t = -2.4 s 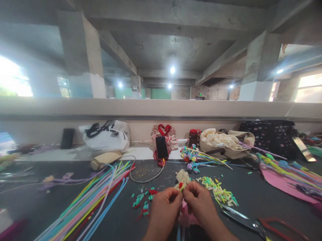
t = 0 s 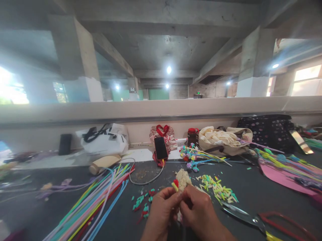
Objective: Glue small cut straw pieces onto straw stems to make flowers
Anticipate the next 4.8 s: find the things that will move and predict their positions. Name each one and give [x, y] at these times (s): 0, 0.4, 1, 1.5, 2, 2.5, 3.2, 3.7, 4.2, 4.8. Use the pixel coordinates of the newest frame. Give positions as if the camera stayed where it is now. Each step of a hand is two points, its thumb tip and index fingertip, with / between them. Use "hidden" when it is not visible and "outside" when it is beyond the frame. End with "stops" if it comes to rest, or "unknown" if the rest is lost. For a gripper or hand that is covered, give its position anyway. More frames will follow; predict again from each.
blue stem with red and yellow flower head: [180, 197] [177, 199] [179, 198] [178, 202] [179, 201] [174, 202] [175, 205] [174, 205] [178, 209] [171, 196]
pink hot glue gun: [188, 214] [188, 214] [188, 214] [188, 214] [188, 214] [188, 214] [193, 213] [194, 205] [215, 178] [198, 183]
left hand: [184, 192]/[180, 199] [179, 187]/[181, 193] [178, 188]/[181, 188] [178, 190]/[178, 195] [180, 191]/[179, 197] [177, 186]/[174, 194] [177, 187]/[177, 196] [177, 192]/[176, 194] [183, 197]/[181, 202] [170, 183]/[172, 190]
right hand: [183, 200]/[183, 207] [176, 199]/[177, 206] [180, 199]/[183, 208] [179, 201]/[182, 210] [180, 203]/[181, 207] [187, 187]/[188, 195] [201, 220]/[199, 206] [203, 213]/[201, 206] [214, 183]/[208, 182] [199, 189]/[195, 204]

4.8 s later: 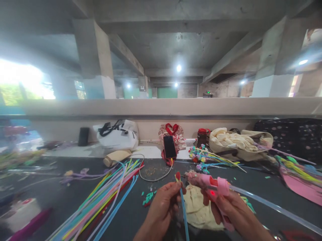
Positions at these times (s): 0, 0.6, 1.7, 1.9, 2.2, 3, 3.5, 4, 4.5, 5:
blue stem with red and yellow flower head: [182, 197] [183, 199] [182, 199] [183, 199] [183, 199] [174, 193] [165, 187] [167, 187] [168, 189] [170, 191]
pink hot glue gun: [213, 188] [209, 188] [208, 188] [209, 188] [208, 189] [197, 200] [199, 210] stops
left hand: [182, 183]/[183, 191] [182, 185]/[182, 190] [182, 185]/[181, 188] [183, 186]/[182, 188] [181, 185]/[180, 188] [173, 179]/[173, 179] [165, 177]/[166, 175] [167, 177]/[167, 176] [169, 179]/[168, 178] [170, 180]/[169, 177]
right hand: [214, 194]/[208, 209] [210, 195]/[206, 209] [208, 197]/[211, 216] [208, 197]/[212, 216] [208, 197]/[211, 215] [202, 210]/[204, 202] [248, 192]/[241, 195] [244, 192]/[241, 195] [243, 193]/[238, 191] [244, 187]/[241, 192]

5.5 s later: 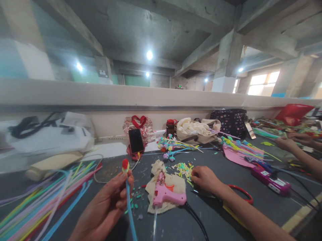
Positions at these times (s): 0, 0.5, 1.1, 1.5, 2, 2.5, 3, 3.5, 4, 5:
blue stem with red and yellow flower head: [128, 190] [138, 193] [142, 193] [145, 195] [148, 198] [150, 198] [150, 198] [151, 198] [148, 197] [148, 196]
small yellow cut straw piece: hidden [187, 169] [145, 178] [147, 180] [154, 178] [153, 183] [151, 185] [151, 185] [152, 180] [151, 181]
left hand: [130, 179]/[128, 175] [140, 179]/[139, 180] [145, 181]/[145, 186] [148, 182]/[147, 189] [152, 185]/[152, 193] [155, 186]/[152, 192] [154, 185]/[152, 191] [155, 187]/[151, 193] [151, 185]/[148, 190] [151, 185]/[148, 192]
right hand: [194, 178]/[193, 180] [188, 169]/[187, 170] [144, 180]/[149, 185] [148, 187]/[151, 191] [158, 180]/[157, 184] [155, 184]/[155, 190] [154, 183]/[154, 191] [156, 183]/[154, 190] [157, 178]/[158, 182] [153, 183]/[151, 188]

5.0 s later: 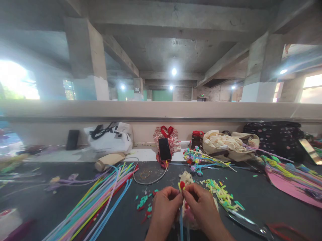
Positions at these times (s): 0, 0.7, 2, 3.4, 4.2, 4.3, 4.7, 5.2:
small yellow cut straw piece: [183, 189] [184, 189] [183, 190] [183, 182] [183, 184] [182, 184] [182, 185] [178, 181]
left hand: [184, 193]/[181, 200] [184, 193]/[181, 199] [184, 194]/[182, 201] [182, 189]/[184, 188] [185, 191]/[185, 193] [185, 192]/[185, 192] [185, 192]/[184, 196] [179, 188]/[181, 191]
right hand: [185, 192]/[183, 197] [185, 191]/[187, 199] [185, 188]/[184, 196] [182, 191]/[185, 201] [187, 196]/[186, 201] [188, 197]/[185, 201] [186, 198]/[184, 202] [191, 184]/[193, 195]

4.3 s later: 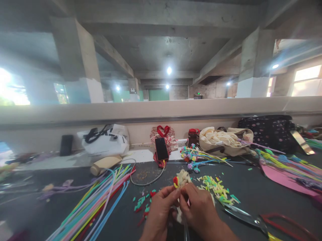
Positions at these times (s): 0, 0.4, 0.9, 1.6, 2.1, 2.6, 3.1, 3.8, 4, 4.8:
blue stem with red and yellow flower head: [180, 197] [179, 198] [173, 199] [177, 201] [178, 205] [178, 205] [174, 203] [168, 199] [176, 196] [183, 196]
small yellow cut straw piece: [178, 183] [178, 183] [173, 180] [182, 186] [183, 190] [182, 191] [180, 187] [172, 178] [174, 180] [176, 180]
left hand: [181, 190]/[181, 191] [180, 190]/[180, 194] [174, 187]/[176, 190] [182, 192]/[185, 198] [185, 194]/[185, 207] [185, 197]/[185, 207] [183, 192]/[181, 201] [174, 186]/[173, 191] [178, 187]/[179, 190] [178, 187]/[181, 194]
right hand: [184, 195]/[182, 199] [182, 196]/[180, 200] [186, 183]/[189, 193] [187, 182]/[184, 185] [184, 185]/[184, 190] [184, 187]/[184, 193] [187, 180]/[185, 190] [177, 192]/[176, 202] [173, 200]/[174, 207] [182, 191]/[180, 207]

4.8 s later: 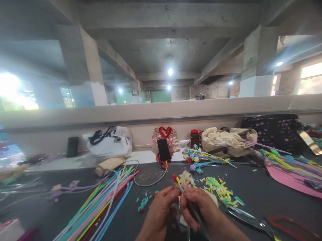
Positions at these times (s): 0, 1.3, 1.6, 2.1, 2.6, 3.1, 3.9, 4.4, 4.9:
blue stem with red and yellow flower head: [186, 197] [181, 194] [178, 197] [179, 200] [181, 203] [181, 202] [183, 206] [184, 201] [185, 204]
small yellow cut straw piece: [178, 181] [173, 179] [174, 182] [179, 184] [182, 187] [182, 186] [184, 190] [183, 185] [183, 189]
left hand: [181, 188]/[184, 195] [177, 186]/[180, 190] [176, 186]/[177, 192] [180, 190]/[180, 196] [182, 192]/[183, 201] [183, 191]/[183, 200] [188, 193]/[188, 204] [185, 192]/[182, 202] [188, 193]/[185, 204]
right hand: [184, 192]/[182, 208] [180, 194]/[181, 205] [177, 199]/[180, 212] [183, 189]/[182, 189] [186, 188]/[184, 192] [185, 184]/[185, 191] [186, 183]/[191, 196] [187, 182]/[188, 192] [186, 189]/[188, 198]

